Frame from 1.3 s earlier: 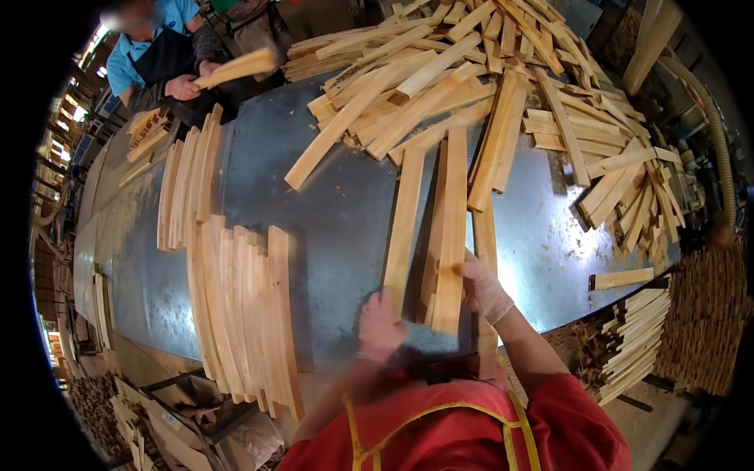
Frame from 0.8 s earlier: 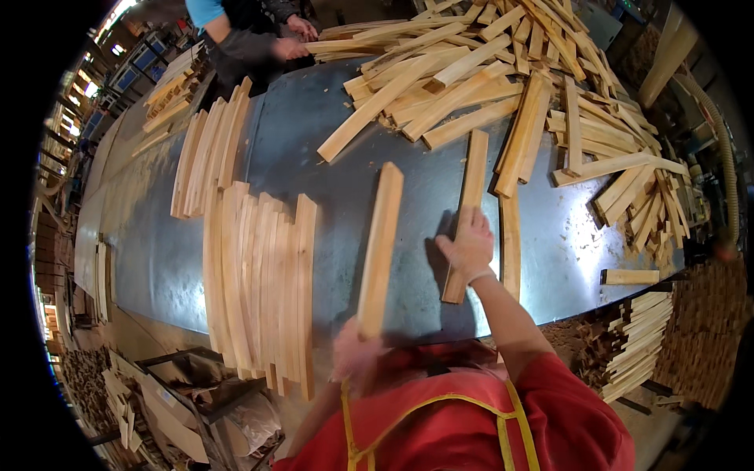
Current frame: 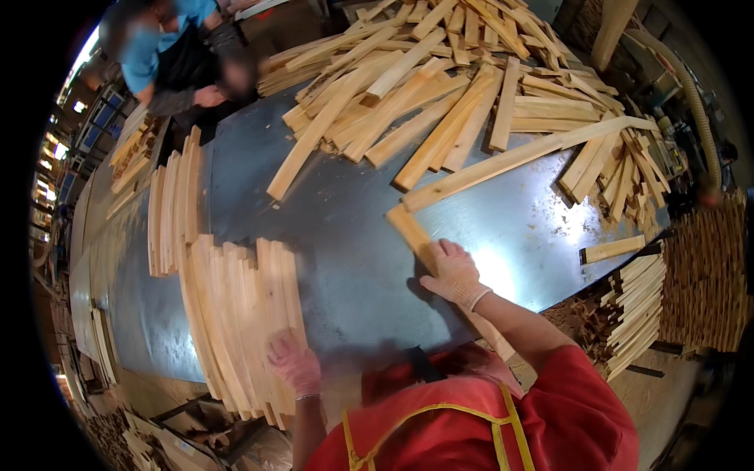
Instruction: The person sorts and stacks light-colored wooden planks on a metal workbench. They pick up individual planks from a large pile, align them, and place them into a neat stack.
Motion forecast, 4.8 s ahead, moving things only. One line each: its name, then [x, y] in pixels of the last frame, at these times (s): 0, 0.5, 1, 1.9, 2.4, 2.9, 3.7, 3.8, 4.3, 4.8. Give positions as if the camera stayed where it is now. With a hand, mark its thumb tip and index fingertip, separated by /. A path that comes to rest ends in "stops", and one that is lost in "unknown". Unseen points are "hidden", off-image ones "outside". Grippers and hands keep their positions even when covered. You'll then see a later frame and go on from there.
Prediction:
light wooden plank: [483, 171] [465, 178] [441, 242] [310, 320] stops
long light wooden plank: [452, 280] [376, 267] [302, 325] stops
bunch of wooden planks: [464, 124] [464, 124] [464, 124] [464, 124] [482, 113] [452, 210] [361, 298] [361, 300] [328, 301] [326, 293]
yellowish wooden plank: [445, 127] [445, 127] [445, 127] [445, 127] [469, 115] [431, 201] [337, 295] [337, 295] [258, 309] [241, 358]
pale wooden plank: [593, 132] [593, 132] [593, 132] [593, 132] [593, 132] [593, 132] [593, 132] [593, 132] [593, 132] [450, 178]
left hand: [309, 349]/[287, 328] [391, 291]/[390, 289] [318, 356]/[293, 347] [378, 261]/[358, 228] [456, 175]/[434, 150] [436, 288]/[426, 264] [382, 360]/[363, 336] [379, 359]/[358, 336] [299, 385]/[277, 371] [363, 349]/[333, 339]
right hand: [420, 284]/[422, 255] [410, 227]/[406, 208] [424, 245]/[433, 233] [495, 142]/[511, 132] [481, 148]/[497, 137] [449, 242]/[446, 225] [370, 303]/[376, 288] [367, 306]/[374, 287] [336, 314]/[351, 287] [456, 197]/[442, 169]

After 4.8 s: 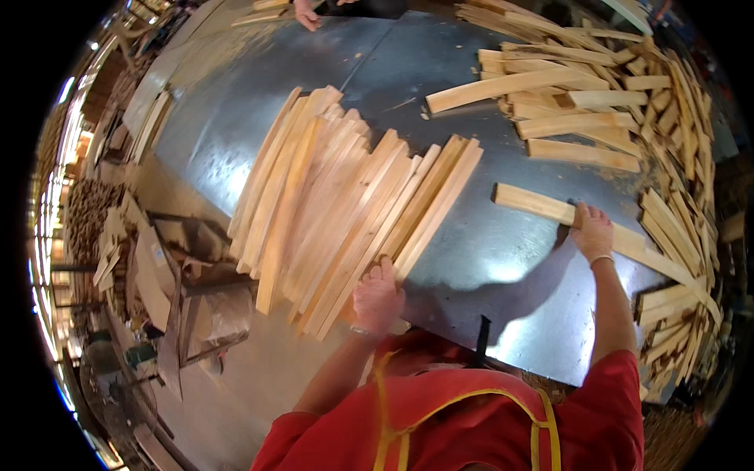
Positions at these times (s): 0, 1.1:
bunch of wooden planks: [422, 221] [402, 233]
pale wooden plank: [571, 214] [630, 266]
left hand: [404, 292]/[386, 263] [385, 305]/[384, 273]
right hand: [572, 235]/[579, 205] [412, 270]/[433, 247]

